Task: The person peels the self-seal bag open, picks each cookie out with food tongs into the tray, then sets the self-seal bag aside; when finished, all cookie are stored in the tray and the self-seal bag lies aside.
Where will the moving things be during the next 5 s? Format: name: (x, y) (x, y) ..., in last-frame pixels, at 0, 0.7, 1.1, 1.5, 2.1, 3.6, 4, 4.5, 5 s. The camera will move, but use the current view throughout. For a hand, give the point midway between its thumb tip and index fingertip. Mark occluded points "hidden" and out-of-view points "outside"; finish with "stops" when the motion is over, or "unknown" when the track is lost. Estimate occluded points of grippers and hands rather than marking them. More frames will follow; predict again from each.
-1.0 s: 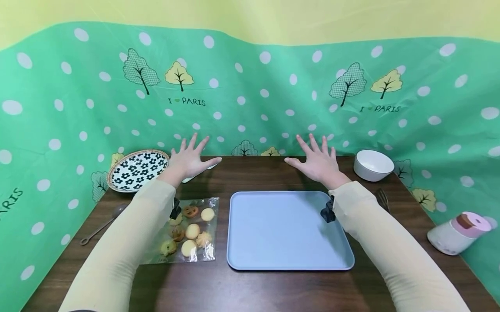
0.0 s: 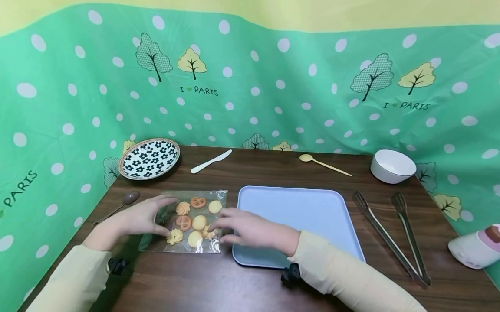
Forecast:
left hand: (181, 216) (180, 229) (180, 229) (179, 229) (180, 229) (179, 223) (180, 217) stops
right hand: (222, 237) (219, 246) (216, 244) (231, 243) (225, 220) (240, 226) (241, 228) stops

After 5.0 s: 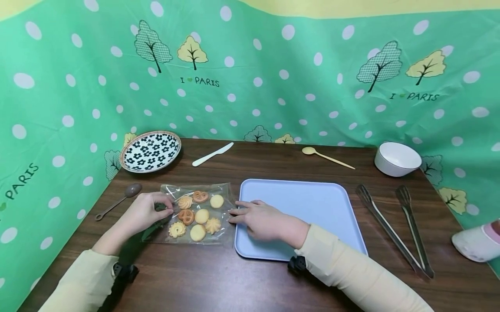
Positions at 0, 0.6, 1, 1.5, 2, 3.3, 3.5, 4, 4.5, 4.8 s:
metal food tongs: (403, 230) (403, 230) (403, 230) (403, 230) (406, 229) (275, 210) (265, 208) (252, 201) (250, 201) (255, 201)
right hand: (245, 224) (243, 215) (264, 207) (385, 207) (417, 233) (287, 214) (278, 211) (264, 205) (262, 205) (267, 205)

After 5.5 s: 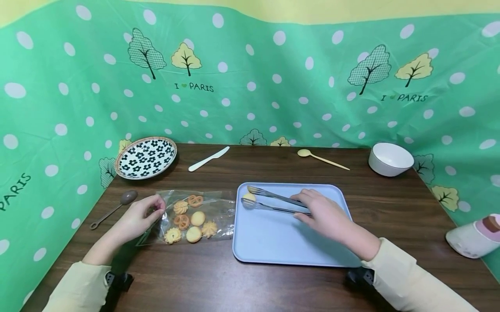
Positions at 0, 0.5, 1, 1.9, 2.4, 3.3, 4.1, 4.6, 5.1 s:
metal food tongs: (285, 204) (293, 204) (271, 209) (234, 209) (233, 206) (234, 205) (238, 206) (267, 203) (306, 203)
round yellow cookie: (198, 218) (198, 218) (198, 218) (198, 218) (200, 214) (200, 212) (206, 212) (231, 204) (269, 197)
right hand: (300, 208) (306, 207) (285, 213) (247, 212) (245, 208) (247, 206) (253, 207) (282, 206) (322, 207)

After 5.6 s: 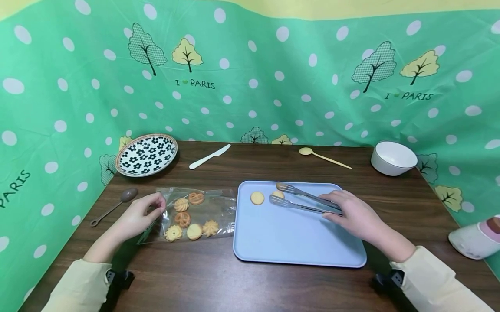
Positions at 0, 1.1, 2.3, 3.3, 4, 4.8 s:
metal food tongs: (314, 203) (249, 218) (247, 215) (254, 211) (317, 203) (329, 202)
star-shaped swirl cookie: (210, 228) (210, 228) (214, 222) (220, 215) (280, 194) (295, 196)
right hand: (329, 207) (267, 219) (266, 216) (273, 212) (335, 209) (346, 208)

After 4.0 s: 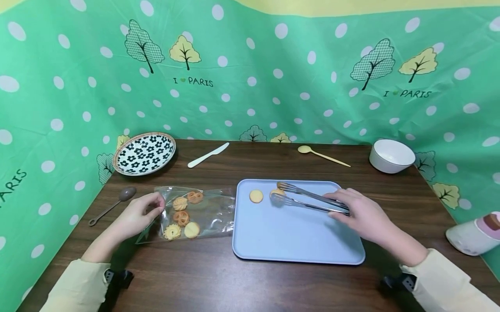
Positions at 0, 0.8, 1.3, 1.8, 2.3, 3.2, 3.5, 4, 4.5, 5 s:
metal food tongs: (316, 201) (327, 200) (279, 207) (238, 215) (228, 218) (224, 217) (227, 214) (228, 214) (254, 207) (308, 202)
star-shaped swirl cookie: (279, 192) (294, 194) stops
round yellow cookie: (191, 230) (191, 230) (191, 230) (191, 230) (191, 230) (190, 226) (195, 221) (196, 220) (219, 210) (268, 195)
right hand: (334, 207) (344, 206) (295, 210) (257, 215) (246, 216) (241, 217) (244, 214) (246, 215) (272, 209) (326, 208)

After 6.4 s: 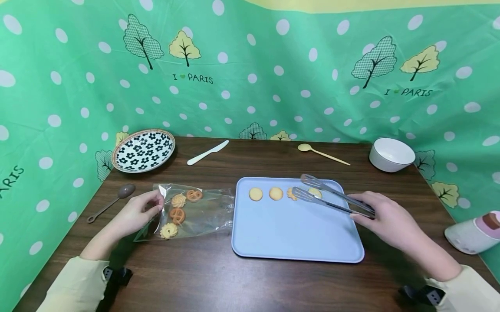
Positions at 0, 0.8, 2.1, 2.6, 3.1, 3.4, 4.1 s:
metal food tongs: (339, 199) (245, 210) (212, 212) (225, 209) (222, 210) (229, 209) (236, 210)
brown pretzel-shaped cookie: (177, 215) (177, 215) (178, 215) (192, 211) (192, 211) (199, 210) (207, 208)
right hand: (357, 208) (264, 213) (228, 213) (242, 211) (241, 212) (248, 211) (254, 215)

